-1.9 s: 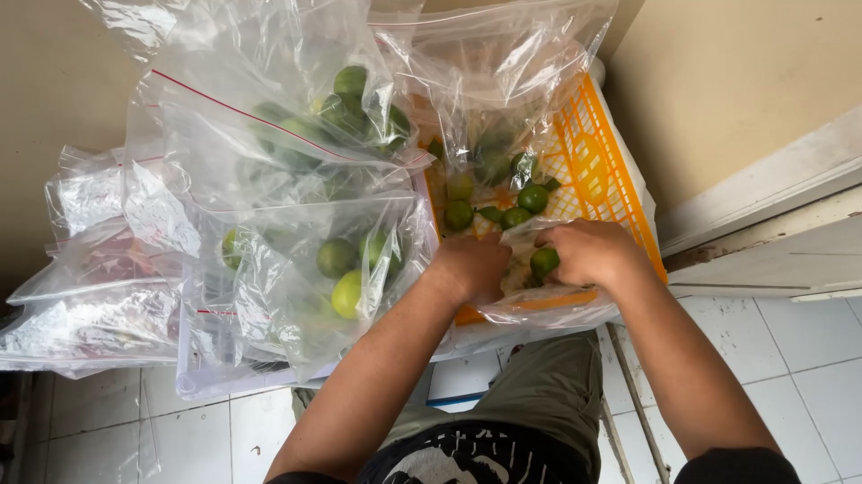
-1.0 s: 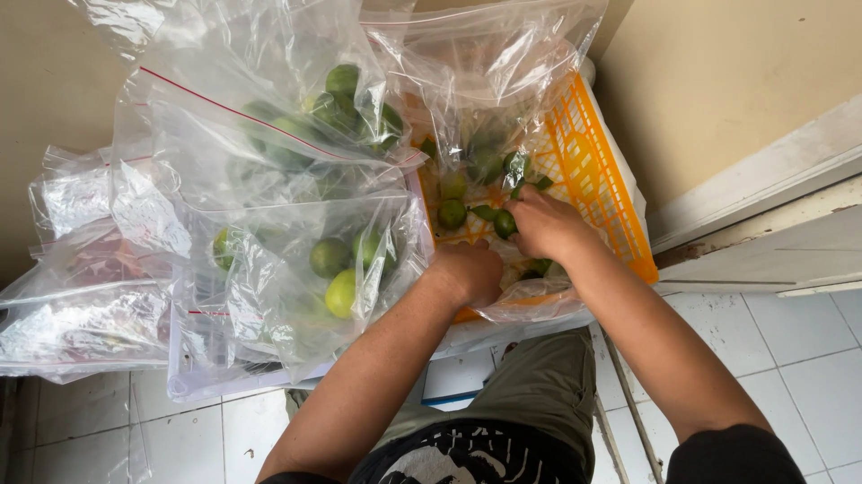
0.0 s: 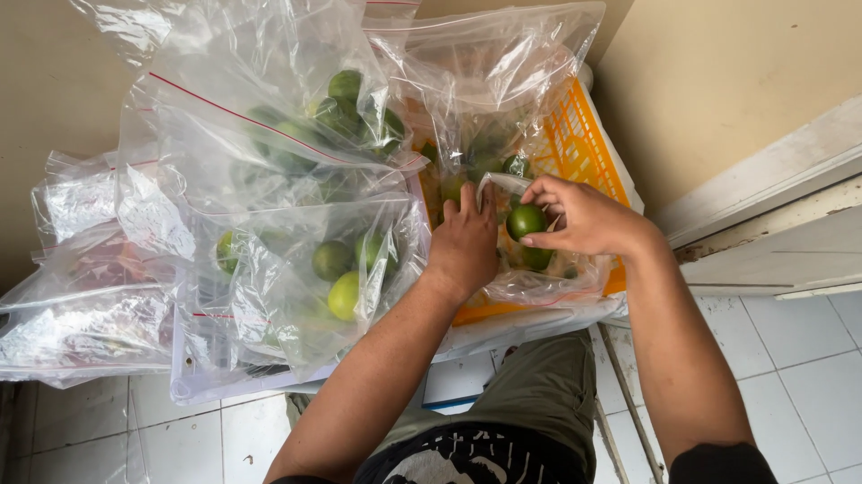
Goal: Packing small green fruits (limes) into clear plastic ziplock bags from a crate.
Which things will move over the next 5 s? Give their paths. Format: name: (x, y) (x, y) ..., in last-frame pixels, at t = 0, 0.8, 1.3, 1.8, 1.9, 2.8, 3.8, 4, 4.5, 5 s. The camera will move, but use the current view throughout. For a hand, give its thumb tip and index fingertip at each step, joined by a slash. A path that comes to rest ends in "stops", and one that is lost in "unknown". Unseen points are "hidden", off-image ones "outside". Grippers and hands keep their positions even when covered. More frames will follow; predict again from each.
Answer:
clear ziplock bag with red seal line: (541, 249) (537, 268) (542, 262) (543, 240) (543, 238) (552, 223) (555, 241) (553, 238) (537, 221) (522, 229)
small green lime: hidden (521, 201) (528, 181) (515, 227) (519, 220) (519, 220) (519, 220) (519, 220) (514, 221) (511, 225)
small yellow-green lime: (453, 217) (453, 217) (453, 217) hidden hidden hidden (548, 212) (552, 212) (542, 210) (539, 217)
left hand: (489, 258)/(483, 190) (509, 281)/(498, 222) (498, 263)/(514, 235) (483, 227)/(493, 202) (482, 231)/(492, 209) (455, 207)/(463, 180) (501, 263)/(500, 248) (489, 254)/(493, 234) (476, 208)/(473, 185) (478, 208)/(477, 174)
right hand: (524, 238)/(525, 200) (519, 224)/(522, 186) (512, 194)/(526, 165) (521, 240)/(514, 203) (535, 244)/(532, 194) (447, 215)/(448, 201) (534, 234)/(536, 199) (556, 232)/(553, 197) (573, 222)/(613, 186) (560, 236)/(565, 234)

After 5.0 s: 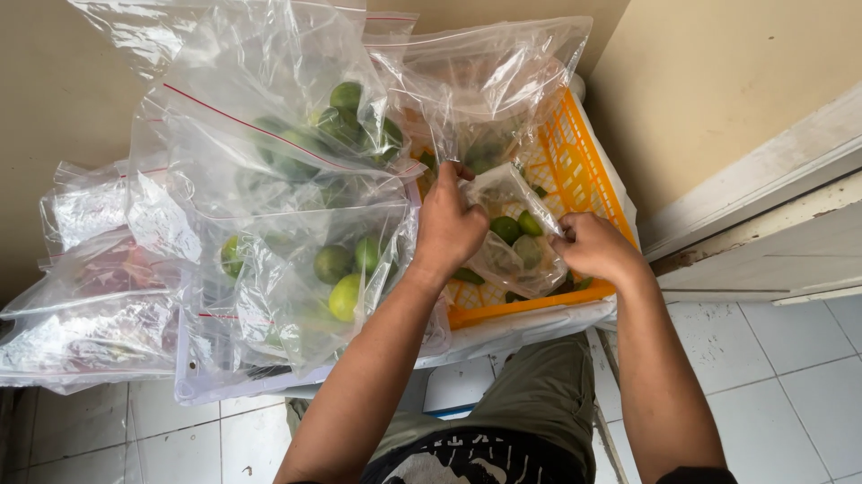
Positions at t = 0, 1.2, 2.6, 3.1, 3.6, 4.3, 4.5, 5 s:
clear ziplock bag with red seal line: (515, 234) (532, 221) (530, 216) (529, 219) (530, 213) (521, 215) (515, 209) (503, 222)
small yellow-green lime: (531, 223) (514, 231) hidden (541, 249) (537, 249) (537, 250) hidden hidden
left hand: (472, 214)/(470, 182) (478, 201)/(472, 210) (450, 182)/(470, 182) (437, 188)/(440, 181) (444, 194)/(451, 196) (469, 173)/(457, 183) (476, 171)/(475, 162) (504, 214)/(502, 159)
right hand: (551, 240)/(557, 239) (613, 207)/(598, 189) (596, 219)/(615, 208) (637, 213)/(644, 202) (625, 203)/(613, 195) (608, 231)/(582, 212) (580, 233)/(561, 220) (530, 233)/(528, 219)

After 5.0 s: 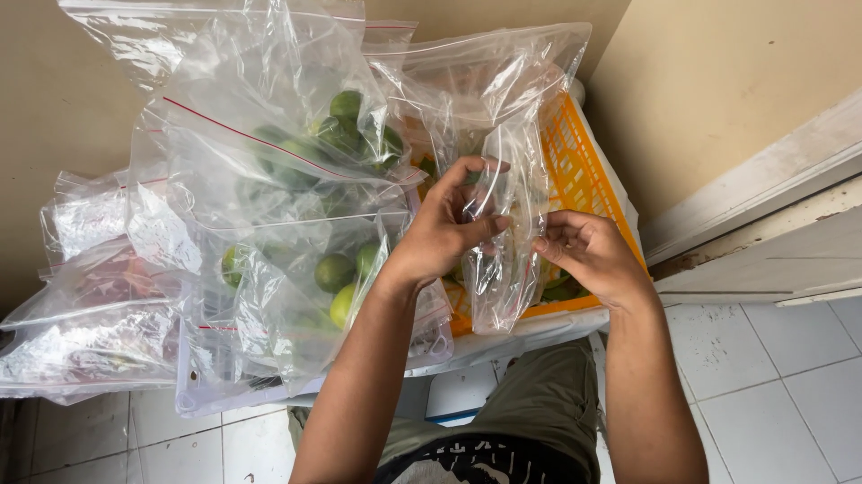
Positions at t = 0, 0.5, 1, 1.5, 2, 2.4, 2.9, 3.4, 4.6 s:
clear ziplock bag with red seal line: (506, 231) (521, 224) (528, 232) (536, 236) (545, 232) (548, 231) (561, 235) (550, 228) (544, 219)
left hand: (509, 224)/(505, 168) (422, 193)/(451, 175) (400, 198)/(428, 181) (419, 195)/(440, 177) (444, 196)/(445, 177) (418, 168)/(412, 172) (436, 188)/(431, 188) (383, 179)/(390, 168) (498, 279)/(483, 231)
right hand: (534, 241)/(531, 227) (613, 226)/(615, 239) (649, 224)/(637, 235) (673, 240)/(697, 233) (678, 216)/(678, 240) (681, 244)/(707, 255) (765, 211)/(768, 187) (772, 241)/(792, 190) (564, 274)/(564, 226)

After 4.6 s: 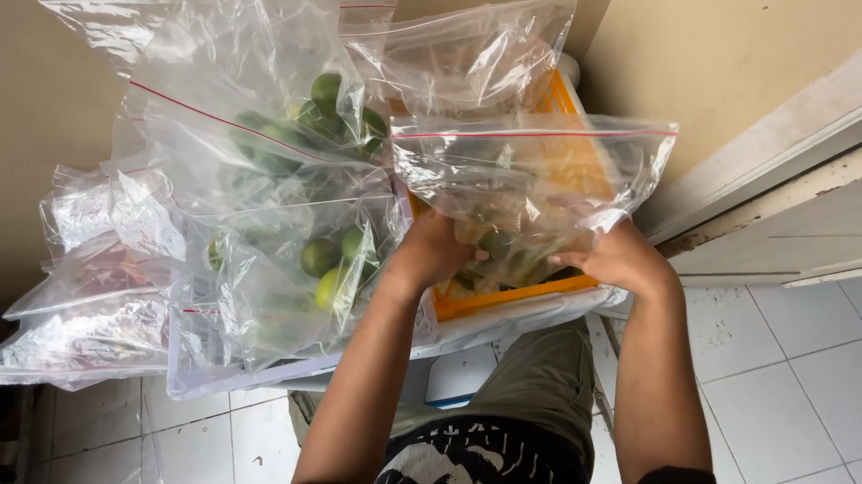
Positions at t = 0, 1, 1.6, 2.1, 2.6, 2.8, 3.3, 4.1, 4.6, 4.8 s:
clear ziplock bag with red seal line: (528, 195) (503, 204) (493, 223) (480, 228) (482, 222) (481, 226) (477, 230) (480, 226) stops
left hand: (482, 257)/(468, 210) (486, 177)/(429, 133) (538, 215)/(530, 136) (561, 206)/(547, 191) (551, 217)/(546, 208) (554, 220)/(564, 211) (544, 211)/(568, 172) (567, 215)/(569, 207) (552, 218)/(552, 218) (545, 217)/(547, 219)
right hand: (548, 250)/(550, 203) (549, 190)/(544, 185) (550, 204)/(538, 213) (582, 190)/(572, 198) (587, 194)/(596, 202) (582, 200)/(588, 202) (569, 205)/(573, 213) (600, 195)/(603, 200) (590, 204)/(593, 214) (590, 213)/(596, 221)

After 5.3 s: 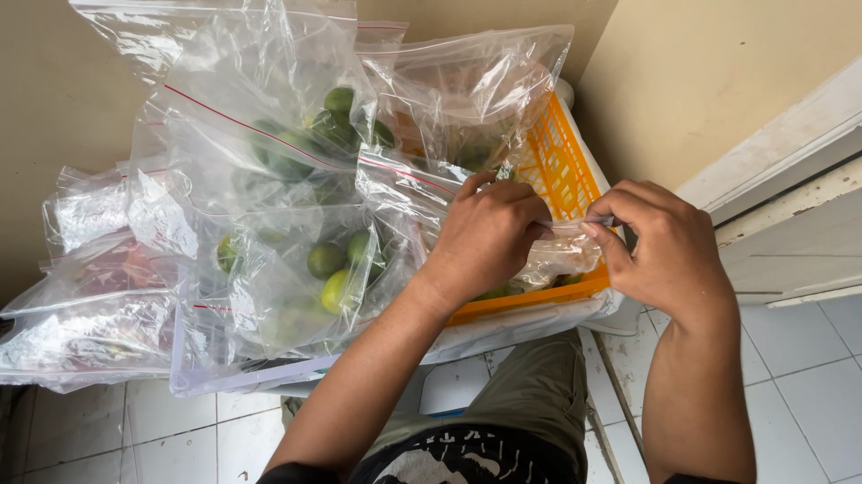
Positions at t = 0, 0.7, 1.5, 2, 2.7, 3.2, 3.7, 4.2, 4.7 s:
clear ziplock bag with red seal line: (488, 235) (490, 238) (504, 242) (502, 245) stops
left hand: (538, 226)/(541, 231) (522, 218)/(524, 224) (508, 217)/(502, 212) (503, 216)/(501, 215) (492, 216)/(494, 221) (492, 221)/(487, 221) (484, 216)/(478, 214) (484, 222)/(476, 217) (475, 223)/(470, 216)
right hand: (598, 226)/(596, 225) (555, 229)/(562, 225) (551, 222)/(546, 214) (528, 221)/(529, 216) (521, 220)/(521, 219) (516, 223)/(516, 217) (506, 222)/(510, 215) (504, 222)/(503, 215) (500, 220)/(497, 212)

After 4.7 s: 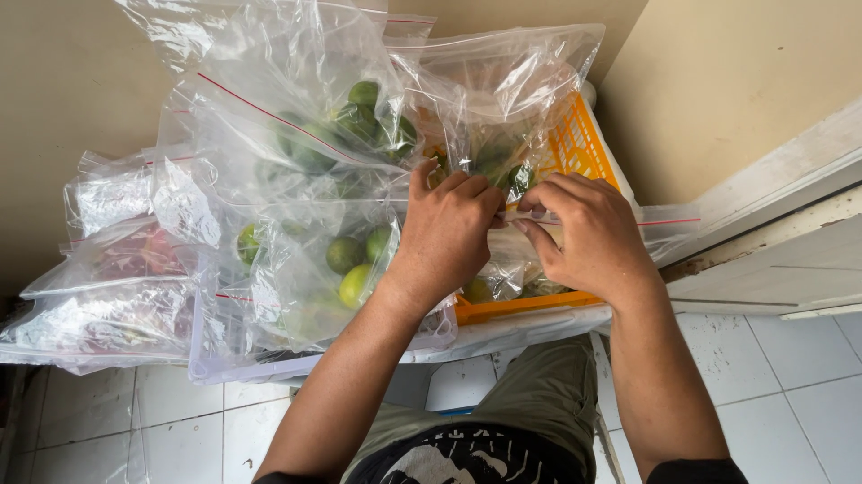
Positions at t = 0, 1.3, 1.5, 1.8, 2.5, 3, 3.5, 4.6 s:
clear ziplock bag with red seal line: (528, 251) (522, 251) (523, 251) (523, 253) (532, 218) (540, 172) (531, 139) (519, 144)
left hand: (497, 222)/(493, 215) (488, 223)/(488, 214) (480, 221)/(476, 213) (486, 217)/(479, 218) (466, 176)/(446, 195) (486, 158)/(485, 156) (469, 151)/(415, 112) (488, 191)/(452, 150)
right hand: (524, 220)/(521, 213) (515, 215)/(516, 213) (524, 211)/(521, 208) (508, 214)/(507, 215) (606, 202)/(613, 172) (670, 71)/(685, 78) (574, 135)/(573, 137) (556, 193)/(559, 149)

